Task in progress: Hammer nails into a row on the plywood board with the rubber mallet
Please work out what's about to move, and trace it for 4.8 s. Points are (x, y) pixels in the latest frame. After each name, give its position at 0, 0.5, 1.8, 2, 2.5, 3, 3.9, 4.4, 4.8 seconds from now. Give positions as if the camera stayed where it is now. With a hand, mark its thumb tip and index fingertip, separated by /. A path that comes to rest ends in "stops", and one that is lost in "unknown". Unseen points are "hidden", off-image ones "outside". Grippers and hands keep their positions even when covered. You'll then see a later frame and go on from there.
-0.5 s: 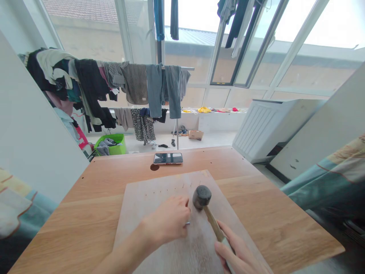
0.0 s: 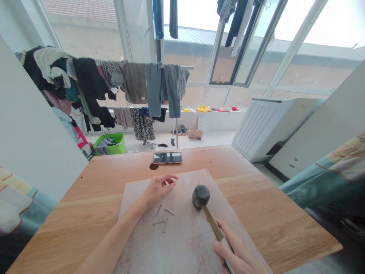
rubber mallet: (210, 218) (211, 218) (190, 201) (189, 201) (188, 202) (202, 214) (203, 218) stops
steel nail: (169, 212) (169, 212) (169, 212) (169, 212) (169, 212) (171, 213) (168, 184) (166, 188) (170, 185)
left hand: (175, 184)/(177, 180) (174, 186)/(177, 186) (173, 187)/(177, 181) (172, 187)/(176, 182) (170, 188)/(175, 186) (169, 209)/(171, 204) (168, 185)/(170, 184) (159, 190)/(163, 196) (165, 189)/(171, 190)
right hand: (216, 251)/(209, 235) (217, 245)/(212, 227) (188, 214)/(183, 199) (188, 215)/(183, 199) (188, 215)/(181, 201) (204, 239)/(199, 219) (214, 257)/(204, 251) (212, 254)/(205, 249) (214, 258)/(205, 252)

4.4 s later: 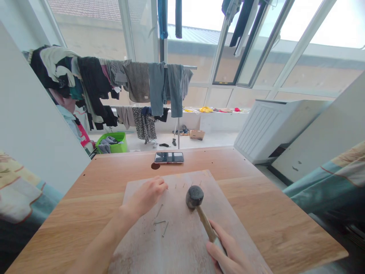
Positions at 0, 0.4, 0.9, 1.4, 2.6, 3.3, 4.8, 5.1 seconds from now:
rubber mallet: (204, 218) (204, 218) (196, 207) (186, 201) (181, 205) hidden (195, 216) (180, 205)
steel nail: (160, 210) (160, 210) (160, 210) (160, 210) (160, 210) hidden (159, 189) (159, 189)
left hand: (160, 189)/(164, 195) (166, 188)/(172, 189) (167, 188)/(169, 189) (167, 188)/(168, 190) (163, 190)/(165, 189) (155, 208)/(166, 206) (159, 191)/(161, 191) (159, 190)/(162, 188)
right hand: (213, 255)/(205, 250) (214, 259)/(206, 253) (194, 225)/(191, 208) (182, 214)/(178, 198) (179, 219)/(175, 202) unknown

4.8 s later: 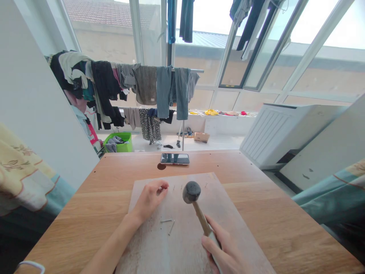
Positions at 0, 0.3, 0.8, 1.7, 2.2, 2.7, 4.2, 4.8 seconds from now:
rubber mallet: (201, 217) (187, 205) (185, 201) (180, 207) (201, 220) (201, 221) (181, 203) (174, 206)
steel nail: (166, 221) (166, 221) (166, 221) (166, 221) (168, 221) (158, 185) (161, 189) (159, 190)
left hand: (166, 190)/(168, 190) (166, 189)/(168, 188) (166, 189)/(168, 187) (164, 191)/(168, 190) (163, 222)/(167, 220) (159, 186)/(162, 183) (159, 189)/(163, 183) (157, 191)/(161, 187)
right hand: (202, 234)/(200, 217) (185, 219)/(181, 202) (182, 214)/(177, 199) (178, 222)/(173, 206) (203, 242)/(201, 224) (204, 241)/(201, 224) (179, 219)/(174, 201) (174, 222)/(166, 203)

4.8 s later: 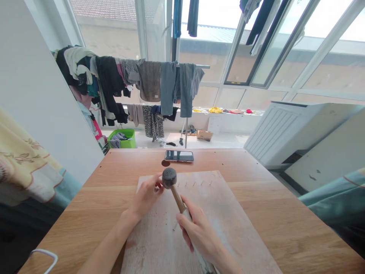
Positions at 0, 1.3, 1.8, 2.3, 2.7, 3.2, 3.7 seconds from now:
rubber mallet: (179, 202) hidden hidden hidden (184, 201) (170, 201) (169, 203)
steel nail: (175, 225) hidden (159, 185) (158, 186) stops
left hand: (162, 187)/(166, 183) (177, 235)/(179, 236) (157, 185)/(158, 184) (157, 187)/(159, 186) (155, 187)/(158, 182) (155, 188)/(158, 184) (154, 189)/(156, 186)

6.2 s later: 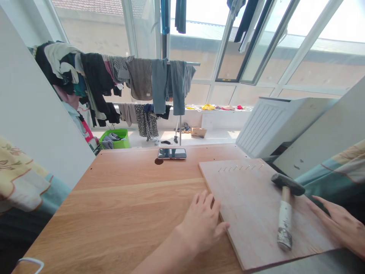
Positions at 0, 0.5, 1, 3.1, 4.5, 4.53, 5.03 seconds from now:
plywood board: (261, 209) (256, 213) (198, 219) (184, 217) stops
steel nail: (236, 168) (236, 168) (236, 168) (236, 168) (182, 176) (182, 176) (183, 182)
steel nail: (230, 169) (230, 169) (230, 169) (230, 169) (175, 176) (175, 176) (178, 182)
steel nail: (220, 170) (220, 170) (220, 170) (164, 176) hidden hidden hidden
left hand: (233, 227)/(222, 205) (234, 230)/(225, 220) (151, 243)/(155, 229) (163, 177)/(164, 178) (176, 176)/(181, 173) (176, 176)/(180, 173) (181, 180)/(179, 177)

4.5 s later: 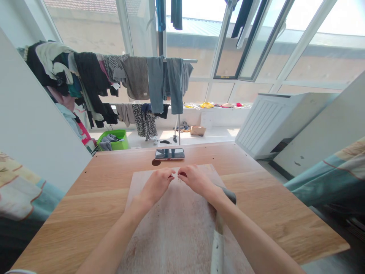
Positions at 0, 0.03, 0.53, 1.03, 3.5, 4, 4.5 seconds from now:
plywood board: (182, 221) (182, 221) (182, 221) (182, 221) (164, 226) (181, 225) (181, 225)
steel nail: (172, 179) (172, 179) (175, 186) hidden hidden hidden hidden
left hand: (173, 178)/(178, 174) (173, 178)/(178, 174) (178, 182)/(176, 179) (169, 197)/(171, 189) unknown
right hand: (176, 179)/(176, 174) (175, 179)/(176, 173) (180, 182)/(180, 187) (181, 194)/(177, 196) (217, 242)/(211, 222) unknown

